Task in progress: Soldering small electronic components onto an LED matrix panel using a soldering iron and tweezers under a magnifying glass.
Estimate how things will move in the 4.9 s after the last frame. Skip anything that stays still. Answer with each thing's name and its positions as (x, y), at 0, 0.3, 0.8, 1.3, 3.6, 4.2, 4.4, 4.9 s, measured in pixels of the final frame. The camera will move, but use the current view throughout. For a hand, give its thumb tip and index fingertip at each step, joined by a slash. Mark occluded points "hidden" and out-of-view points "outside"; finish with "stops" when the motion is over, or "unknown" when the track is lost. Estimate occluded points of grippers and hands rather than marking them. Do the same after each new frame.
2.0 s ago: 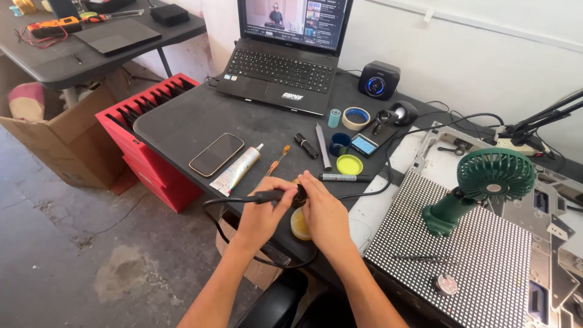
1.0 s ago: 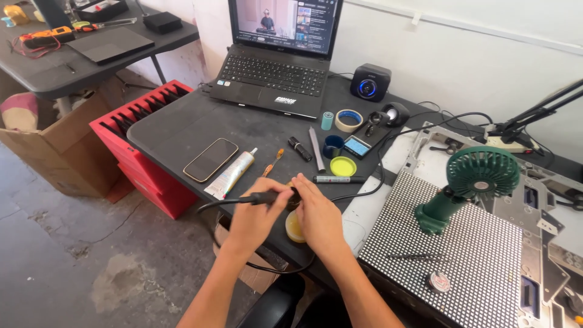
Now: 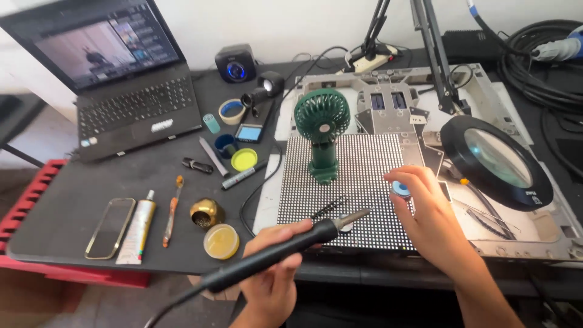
black-handled soldering iron: (314, 236) (342, 211) (364, 225) (386, 235) outside outside (447, 316) (425, 269)
black tweezers: (327, 209) (327, 209) (327, 209) (327, 209) (327, 209) (324, 207) (319, 212) (322, 195)
left hand: (291, 261)/(287, 231) (323, 221)/(310, 208) (341, 222)/(351, 214) (342, 232)/(347, 221) (296, 326)/outside (325, 208)/(319, 204) (317, 204)/(312, 202) (319, 180)/(315, 174)
right hand: (394, 197)/(387, 180) (385, 202)/(384, 186) (372, 257)/(376, 220) (384, 249)/(387, 215) outside (470, 326)/outside (455, 312)/outside (420, 281)/(433, 279)

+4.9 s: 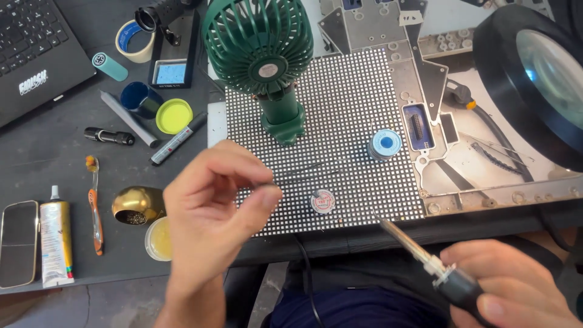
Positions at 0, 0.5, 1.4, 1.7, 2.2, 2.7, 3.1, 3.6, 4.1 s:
black-handled soldering iron: (460, 290) (453, 241) (463, 218) (464, 219) (475, 233) (467, 226) stops
black tweezers: (290, 176) (299, 202) (296, 197) (287, 197) (290, 196) (281, 197) stops
left hand: (276, 189)/(266, 179) (294, 189)/(303, 187) (294, 189)/(298, 182) (293, 188)/(291, 181) (290, 183)/(297, 183) (289, 196)/(284, 186) (288, 203)/(284, 189) stops
right hand: (453, 308)/(478, 312) (498, 281)/(448, 246) (504, 255)/(487, 217) (506, 241)/(444, 229) (485, 231)/(464, 254) (488, 225)/(452, 232) (497, 251)/(455, 237) (495, 249)/(452, 237) (492, 232)/(449, 231)

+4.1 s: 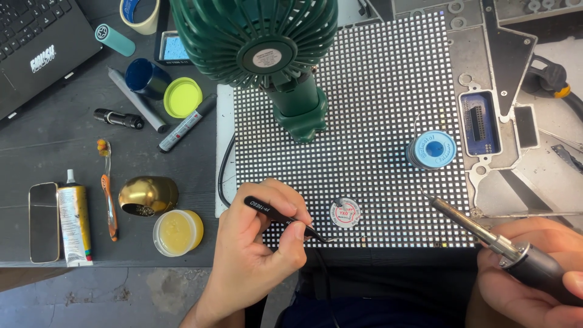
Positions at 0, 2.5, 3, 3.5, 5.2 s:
black-handled soldering iron: (537, 269) hidden outside outside (555, 283)
black tweezers: (287, 220) (462, 227) (463, 229) (466, 230) (461, 227)
left hand: (298, 227)/(288, 213) (476, 224)/(465, 223) (476, 227)/(471, 220) (475, 230)/(470, 216) (475, 229)/(468, 217)

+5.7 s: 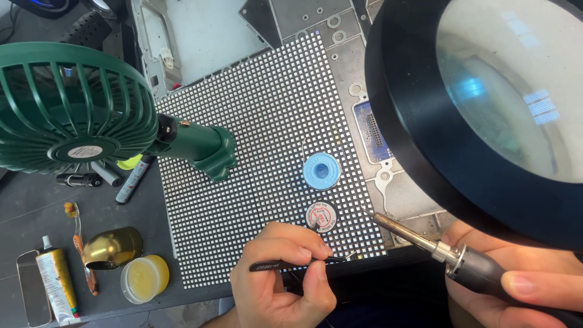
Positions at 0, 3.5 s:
black-handled soldering iron: (478, 271) (405, 301)
black tweezers: (301, 263) (309, 252)
left hand: (321, 260)/(305, 255) (320, 239)/(326, 231)
right hand: (471, 275)/outside (463, 313)/outside

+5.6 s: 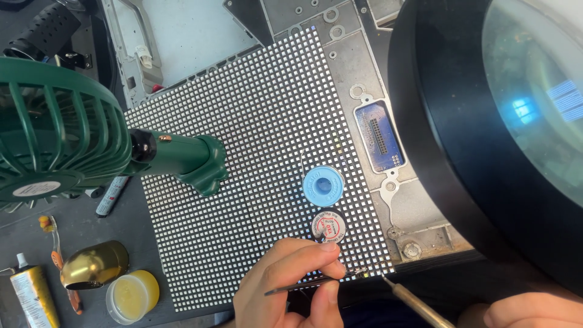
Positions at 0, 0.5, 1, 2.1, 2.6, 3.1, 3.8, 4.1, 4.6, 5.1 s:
black-handled soldering iron: hidden outside outside outside outside outside (568, 327) stops
blue solder wire spool: (322, 186) (322, 186) (321, 184) (349, 280) (357, 298) stops
black tweezers: (310, 283) (291, 322) hidden outside stops
left hand: (325, 270)/(332, 248) (310, 315)/(322, 273) (359, 260)/(304, 214) outside outside outside outside outside outside outside

